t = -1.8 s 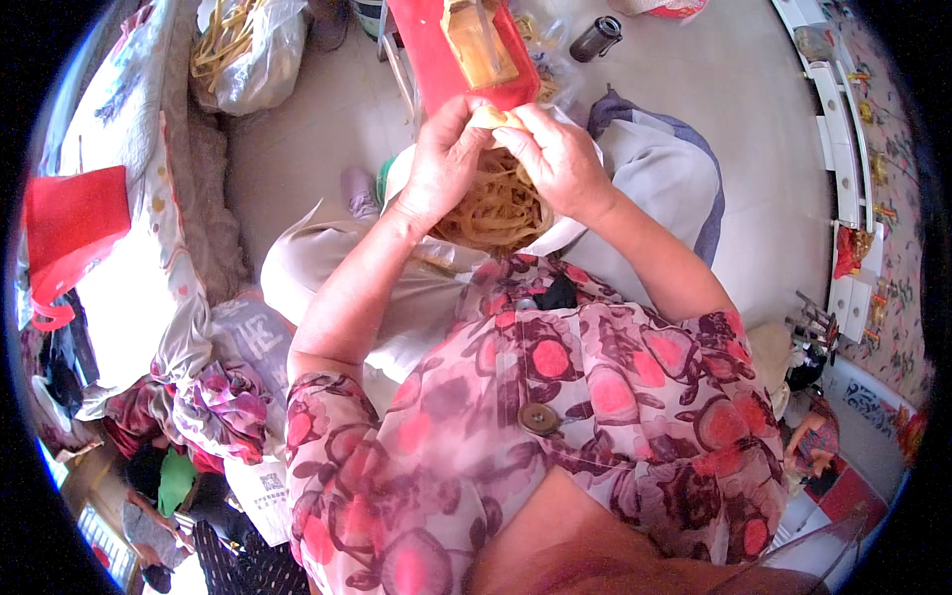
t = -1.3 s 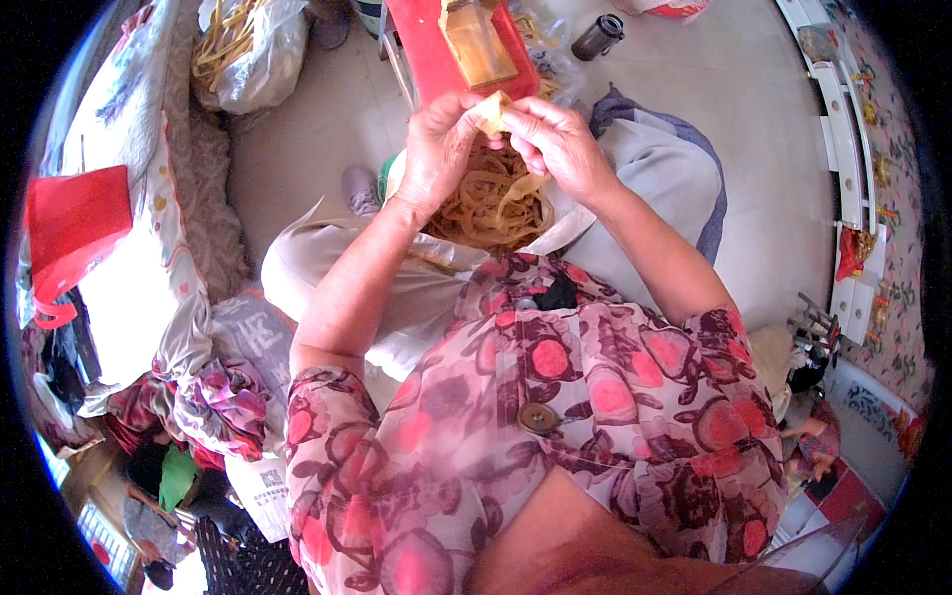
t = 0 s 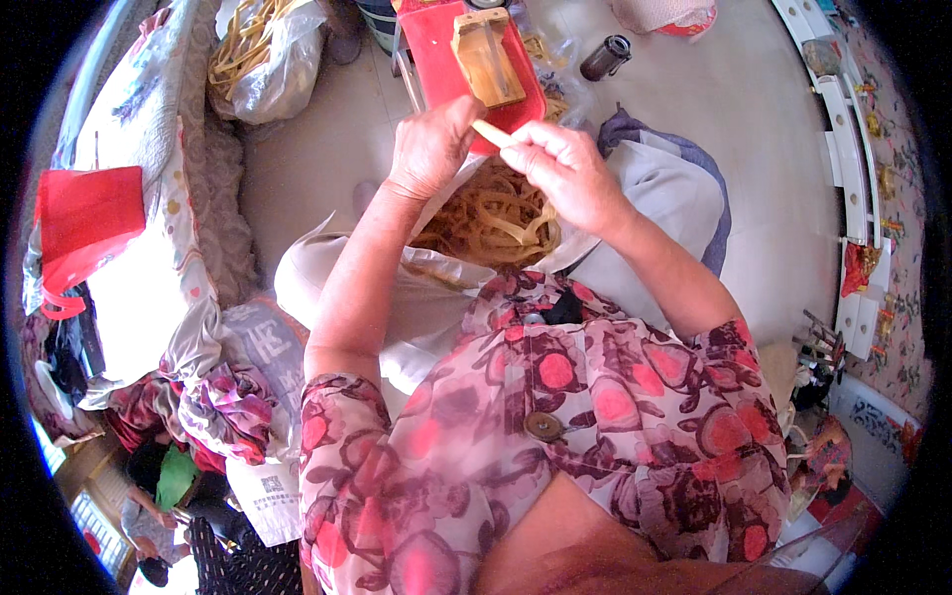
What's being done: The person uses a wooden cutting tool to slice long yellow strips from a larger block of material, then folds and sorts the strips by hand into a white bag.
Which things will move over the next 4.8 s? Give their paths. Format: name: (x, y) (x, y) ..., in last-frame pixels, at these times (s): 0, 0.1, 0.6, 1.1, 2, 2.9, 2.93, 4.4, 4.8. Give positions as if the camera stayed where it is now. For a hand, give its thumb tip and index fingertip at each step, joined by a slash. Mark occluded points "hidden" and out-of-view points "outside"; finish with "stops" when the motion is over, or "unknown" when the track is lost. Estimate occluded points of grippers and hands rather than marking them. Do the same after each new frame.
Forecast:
long yellow strip: (492, 134) (491, 114) (498, 65) (536, 89) (528, 141) (503, 131) (504, 130) (520, 159) (494, 141)
left hand: (474, 127)/(474, 110) (472, 110)/(475, 95) (475, 72)/(470, 66) (504, 133)/(501, 115) (509, 156)/(513, 146) (501, 134)/(506, 120) (502, 134)/(506, 120) (516, 178)/(517, 153) (479, 134)/(472, 120)
right hand: (508, 153)/(512, 162) (516, 124)/(516, 130) (517, 66)/(517, 74) (543, 93)/(541, 99) (534, 129)/(528, 135) (515, 136)/(515, 134) (517, 134)/(516, 132) (516, 142)/(530, 137) (508, 160)/(511, 164)

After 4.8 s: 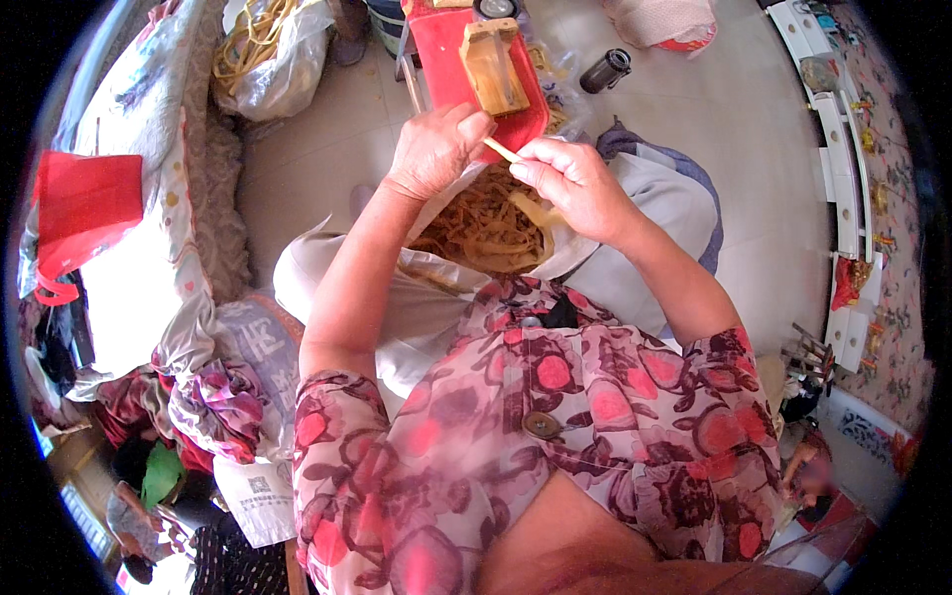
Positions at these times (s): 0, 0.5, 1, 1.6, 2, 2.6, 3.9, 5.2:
long yellow strip: (501, 150) (506, 85) (549, 98) (532, 119) (514, 100) (513, 87) (491, 172) (502, 157)
left hand: (485, 143)/(480, 129) (484, 90)/(482, 85) (469, 88)/(470, 89) (504, 109)/(504, 108) (493, 97)/(491, 94) (489, 91)/(487, 90) (490, 164)/(515, 170) (493, 148)/(502, 140)
right hand: (515, 168)/(517, 173) (526, 86)/(530, 99) (536, 97)/(547, 111) (514, 126)/(508, 139) (516, 117)/(518, 109) (516, 85)/(515, 84) (494, 183)/(493, 180) (511, 159)/(499, 160)

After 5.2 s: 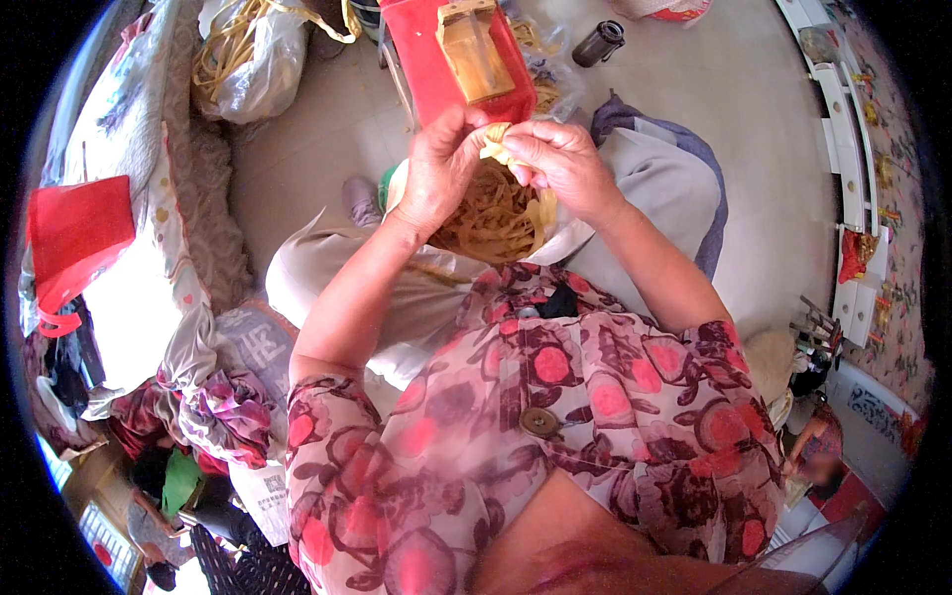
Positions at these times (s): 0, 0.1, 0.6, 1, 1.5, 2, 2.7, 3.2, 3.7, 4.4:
long yellow strip: (497, 141) (492, 133) (494, 132) (519, 120) (504, 156) (482, 97) (504, 74) (501, 95) (497, 85) (503, 57)
left hand: (488, 132)/(496, 123) (488, 127)/(502, 132) (509, 140)/(511, 148) (504, 141)/(496, 147) (484, 167)/(486, 152) (457, 100)/(463, 99) (446, 72)/(434, 75) (456, 82)/(464, 71) (468, 79)/(463, 69) (460, 73)/(456, 73)
right hand: (506, 143)/(494, 144) (502, 129)/(501, 134) (504, 114)/(507, 128) (536, 86)/(542, 97) (498, 156)/(507, 158) (508, 102)/(507, 108) (497, 65)/(513, 76) (481, 111)/(488, 108) (501, 80)/(501, 83) (489, 63)/(490, 64)

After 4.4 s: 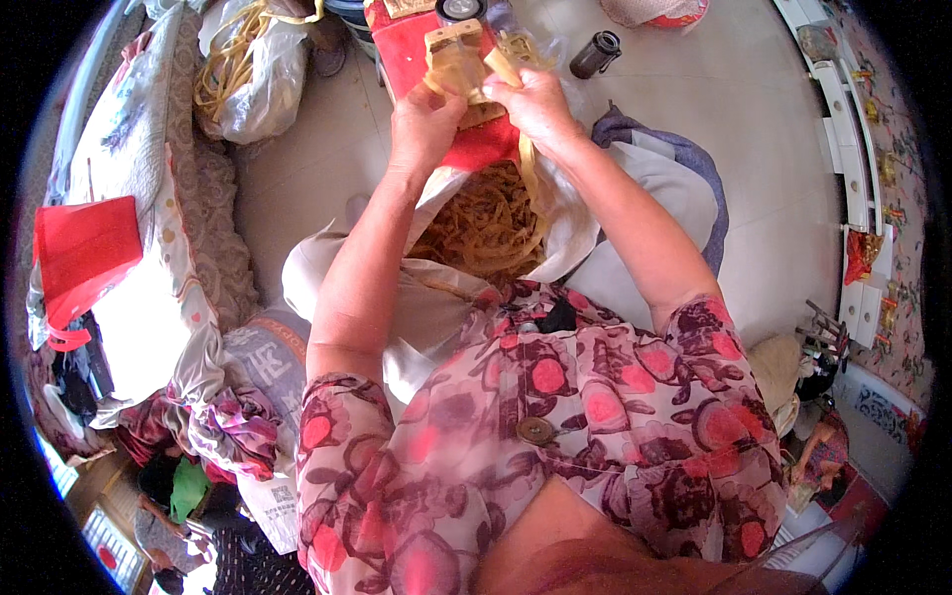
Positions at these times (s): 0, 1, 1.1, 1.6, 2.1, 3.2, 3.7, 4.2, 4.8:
long yellow strip: (498, 77) (478, 204) (487, 178) (493, 174) (484, 155) (497, 157) (474, 162) (477, 90) (533, 99)
left hand: (457, 95)/(453, 94) (499, 175)/(512, 185) (508, 190)/(517, 194) (469, 159)/(481, 139) (477, 157)/(490, 139) (490, 172)/(489, 142) (456, 149)/(446, 135) (448, 100)/(447, 91) (445, 99)/(456, 97)
right hand: (484, 84)/(486, 84) (480, 208)/(483, 203) (495, 167)/(497, 167) (500, 145)/(483, 166) (498, 154)/(490, 151) (501, 143)/(507, 153) (489, 185)/(497, 198) (497, 84)/(503, 94) (505, 103)/(518, 117)

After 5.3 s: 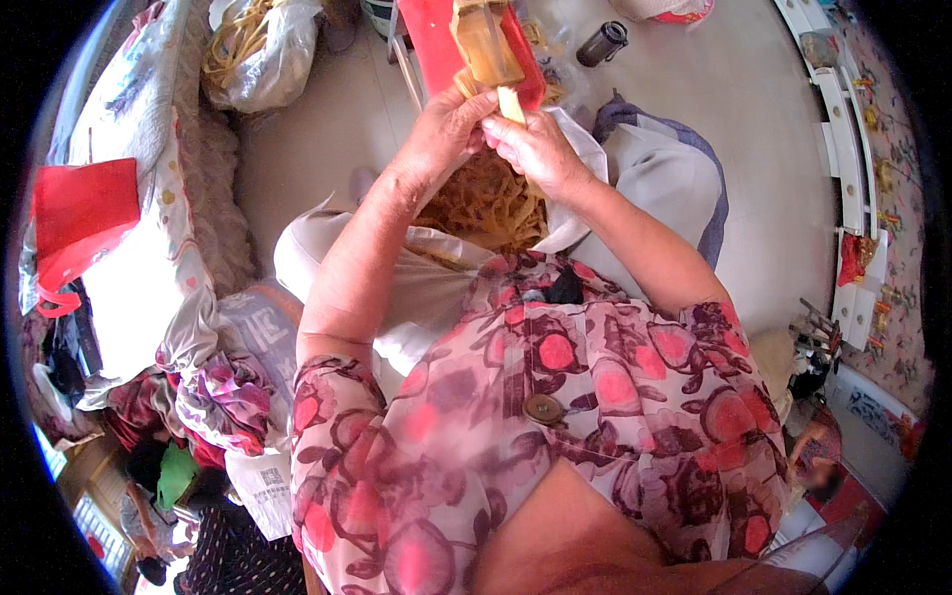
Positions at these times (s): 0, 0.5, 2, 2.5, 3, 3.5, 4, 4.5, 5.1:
long yellow strip: (509, 106) (510, 104) (509, 111) (510, 92) (525, 119) (504, 130) (500, 67) (526, 72) (484, 123)
left hand: (495, 96)/(505, 106) (504, 145)/(504, 122) (497, 110)/(517, 106) (499, 105)/(507, 102) (502, 120)/(505, 86) (506, 127)/(499, 112) (477, 66)/(480, 63) (474, 79)/(464, 77) (487, 109)/(508, 112)
right hand: (489, 120)/(489, 141) (514, 120)/(509, 108) (519, 107)/(514, 104) (518, 93)/(506, 107) (534, 100)/(537, 110) (510, 123)/(517, 119) (519, 63)/(524, 68) (529, 64)/(534, 69) (492, 147)/(491, 146)

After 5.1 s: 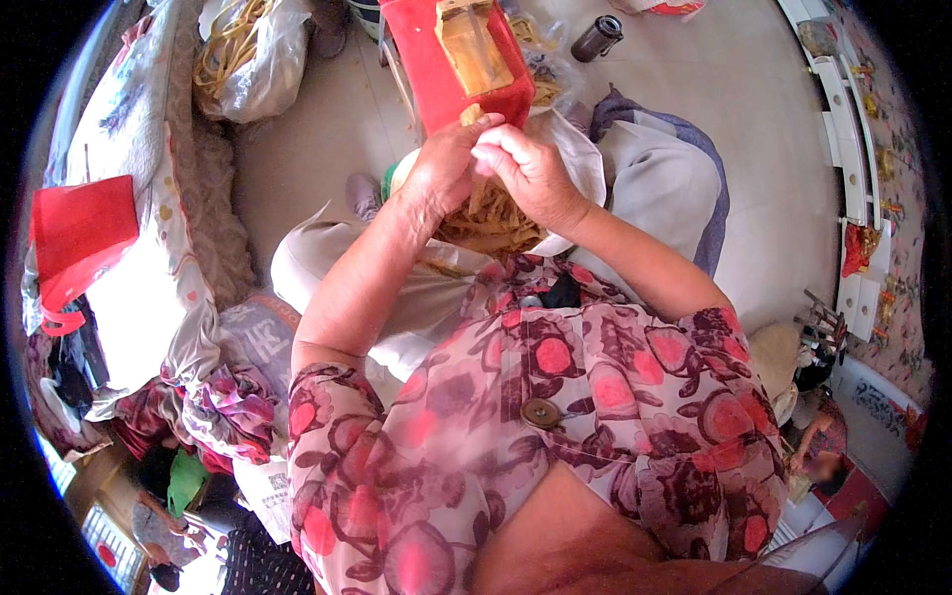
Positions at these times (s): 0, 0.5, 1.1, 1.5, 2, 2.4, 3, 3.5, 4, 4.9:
long yellow strip: (474, 126) (475, 159) (494, 128) (503, 123) (509, 110) (511, 103) (485, 102) (482, 60) (510, 68) (500, 132)
left hand: (477, 111)/(499, 114) (472, 118)/(492, 120) (475, 122)/(486, 101) (495, 127)/(510, 115) (496, 116)/(500, 111) (488, 119)/(487, 86) (463, 104)/(466, 89) (458, 65)/(462, 58) (495, 110)/(485, 100) (474, 119)/(494, 94)
right hand: (482, 153)/(482, 151) (479, 166)/(475, 156) (498, 112)/(498, 131) (514, 115)/(508, 115) (525, 89)/(513, 113) (532, 93)/(533, 104) (502, 112)/(504, 135) (504, 59)/(513, 70) (522, 76)/(524, 81) (502, 112)/(494, 125)

